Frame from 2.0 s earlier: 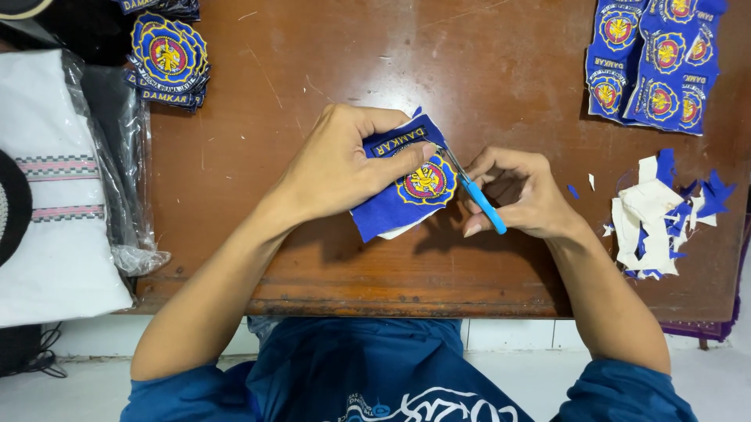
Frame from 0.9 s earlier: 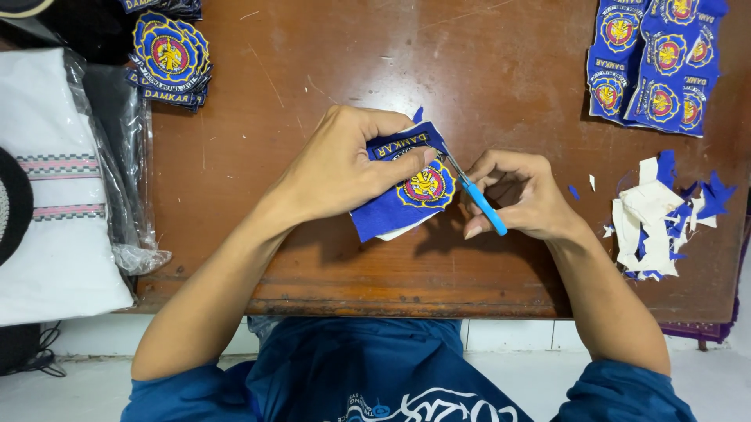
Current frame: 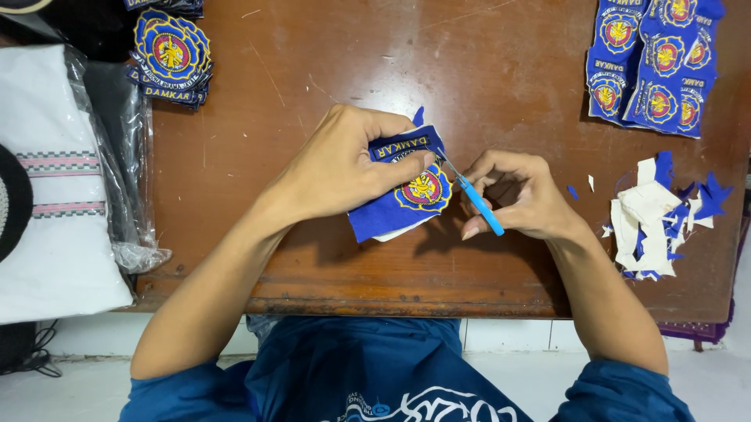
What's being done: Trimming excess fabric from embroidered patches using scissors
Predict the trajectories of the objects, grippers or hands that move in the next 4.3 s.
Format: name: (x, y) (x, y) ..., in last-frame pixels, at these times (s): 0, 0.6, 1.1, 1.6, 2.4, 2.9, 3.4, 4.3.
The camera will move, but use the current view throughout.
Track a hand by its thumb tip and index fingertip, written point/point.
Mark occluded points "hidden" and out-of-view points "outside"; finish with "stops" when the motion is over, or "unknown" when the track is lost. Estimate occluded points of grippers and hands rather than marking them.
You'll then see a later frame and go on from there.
blue embroidered DAMKAR patch: (401, 184) (401, 188) (403, 172) (413, 125) stops
blue-handled scissors: (469, 189) (469, 190) (473, 182) (477, 173) (476, 176) (472, 175) stops
left hand: (430, 156)/(402, 174) (429, 160)/(404, 177) (433, 165)/(425, 146) (436, 126)/(428, 119) (446, 137)/(426, 111) stops
right hand: (467, 237)/(477, 197) (465, 237)/(473, 197) (467, 230)/(481, 192) (466, 220)/(484, 185) (466, 223)/(471, 182) (461, 219)/(477, 179) (455, 220)/(475, 181) (454, 220)/(474, 183)

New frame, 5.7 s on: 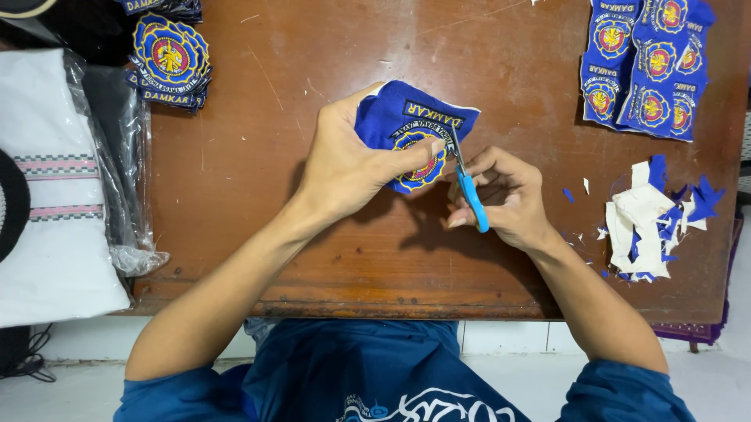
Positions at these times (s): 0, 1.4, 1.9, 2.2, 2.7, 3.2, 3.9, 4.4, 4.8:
left hand: (441, 148)/(424, 125) (435, 155)/(424, 125) (434, 158)/(428, 126) (429, 156)/(425, 125) (431, 159)/(425, 127) (431, 164)/(424, 131) (430, 167)/(425, 131) stops
right hand: (452, 225)/(470, 184) (448, 228)/(466, 189) (450, 230)/(464, 192) (448, 229)/(463, 193) (449, 230)/(459, 190) (449, 231)/(456, 191) stops

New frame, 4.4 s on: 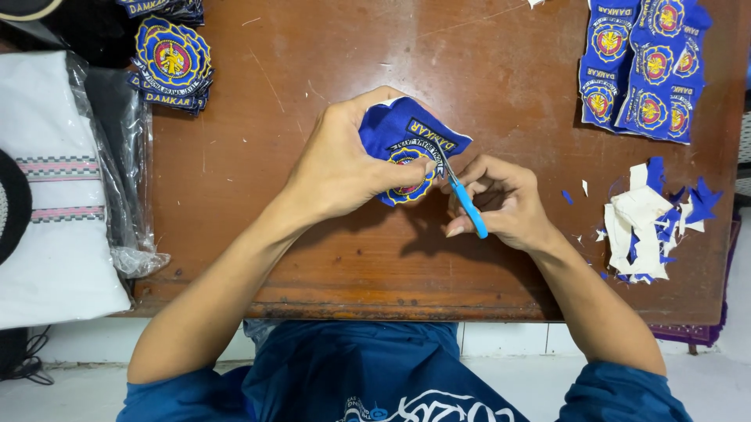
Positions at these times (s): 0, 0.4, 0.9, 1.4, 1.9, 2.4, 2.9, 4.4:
blue embroidered DAMKAR patch: (412, 147) (414, 149) (414, 147) (415, 147) (414, 147) (402, 129) (429, 168) (407, 57)
blue-handled scissors: (459, 189) (458, 189) (458, 188) (457, 188) (457, 188) (472, 194) (516, 142) (469, 180)
left hand: (430, 169)/(426, 128) (433, 172)/(430, 128) (433, 168)/(434, 124) (436, 171)/(434, 127) (436, 171)/(434, 125) (422, 154)/(419, 105) (432, 195)/(447, 141) (431, 113)/(430, 87)
right hand: (450, 235)/(457, 195) (450, 235)/(455, 196) (446, 231)/(458, 194) (446, 230)/(455, 194) (447, 230)/(454, 194) (471, 243)/(474, 200) (469, 175)/(501, 142) (452, 222)/(476, 183)

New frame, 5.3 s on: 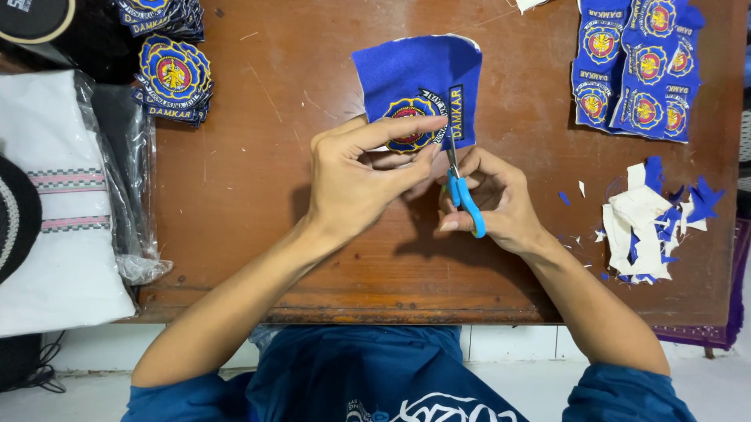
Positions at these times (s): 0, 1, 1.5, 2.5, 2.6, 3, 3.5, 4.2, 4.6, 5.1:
left hand: (436, 150)/(434, 116) (439, 155)/(434, 113) (436, 156)/(435, 116) (439, 156)/(436, 116) (439, 157)/(437, 117) (437, 156)/(437, 116) (439, 157)/(437, 117) (444, 163)/(438, 119) stops

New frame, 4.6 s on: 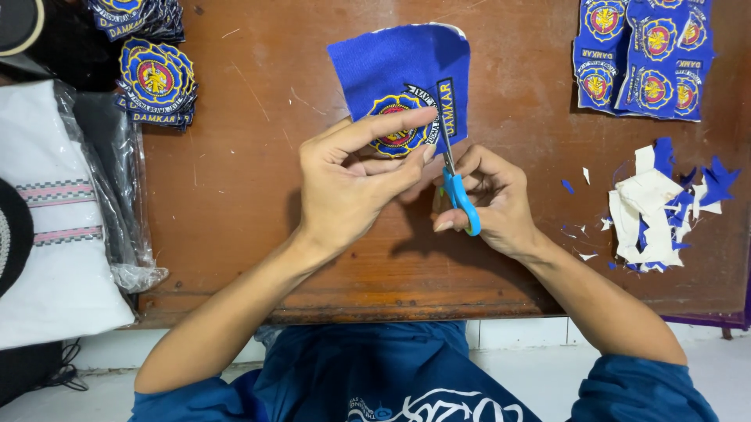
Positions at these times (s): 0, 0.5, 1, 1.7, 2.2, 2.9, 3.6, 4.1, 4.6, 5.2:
blue embroidered DAMKAR patch: (402, 87) (405, 89) (404, 88) (404, 87) (412, 88) (390, 65) (396, 72) (404, 88) (431, 148) (411, 178)
blue-handled scissors: (452, 178) (453, 179) (453, 178) (453, 179) (455, 177) (519, 131) (601, 154) (549, 126) (543, 135) (503, 163)
small blue fabric offcut: hidden hidden hidden hidden hidden hidden (544, 171) (532, 198) hidden hidden
left hand: (431, 157)/(424, 112) (433, 158)/(426, 114) (432, 158)/(425, 114) (433, 158)/(425, 114) (439, 166)/(432, 112) (430, 151)/(411, 87) (413, 129)/(418, 101) (424, 134)/(421, 98) (437, 160)/(436, 135) (430, 175)/(425, 179)
right hand: (437, 227)/(465, 189) (438, 225)/(464, 190) (435, 223)/(465, 188) (439, 229)/(463, 189) (441, 224)/(464, 184) (469, 164)/(498, 134) (572, 192)/(601, 140) (500, 164)/(555, 135) (486, 154)/(523, 127) (481, 214)/(508, 169)

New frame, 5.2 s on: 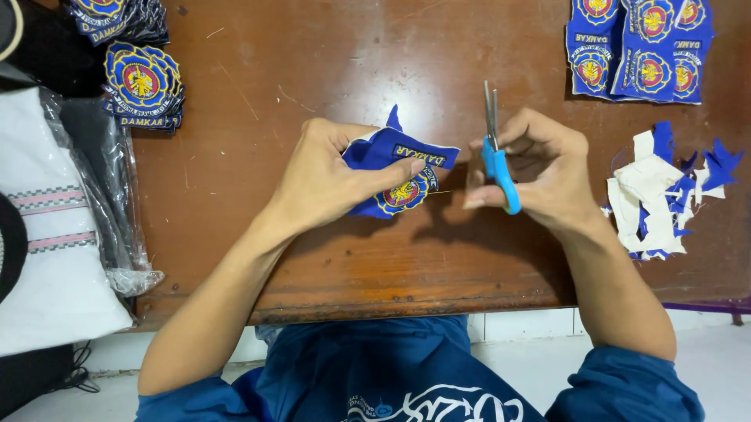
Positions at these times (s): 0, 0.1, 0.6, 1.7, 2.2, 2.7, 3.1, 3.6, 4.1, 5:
blue embroidered DAMKAR patch: (399, 172) (393, 169) (385, 164) (399, 191) stops
blue-handled scissors: (494, 154) (508, 182) (467, 188) (453, 182) stops
left hand: (419, 169)/(414, 173) (413, 165)/(409, 168) (405, 147)/(404, 134) (416, 149)/(417, 142) stops
right hand: (473, 206)/(499, 160) (507, 242)/(520, 188) (473, 249)/(476, 197) (440, 213)/(456, 178) (437, 210)/(457, 180) (434, 210)/(457, 182) (436, 209)/(456, 181) (432, 213)/(453, 182) (427, 211)/(453, 183) (422, 206)/(452, 187)

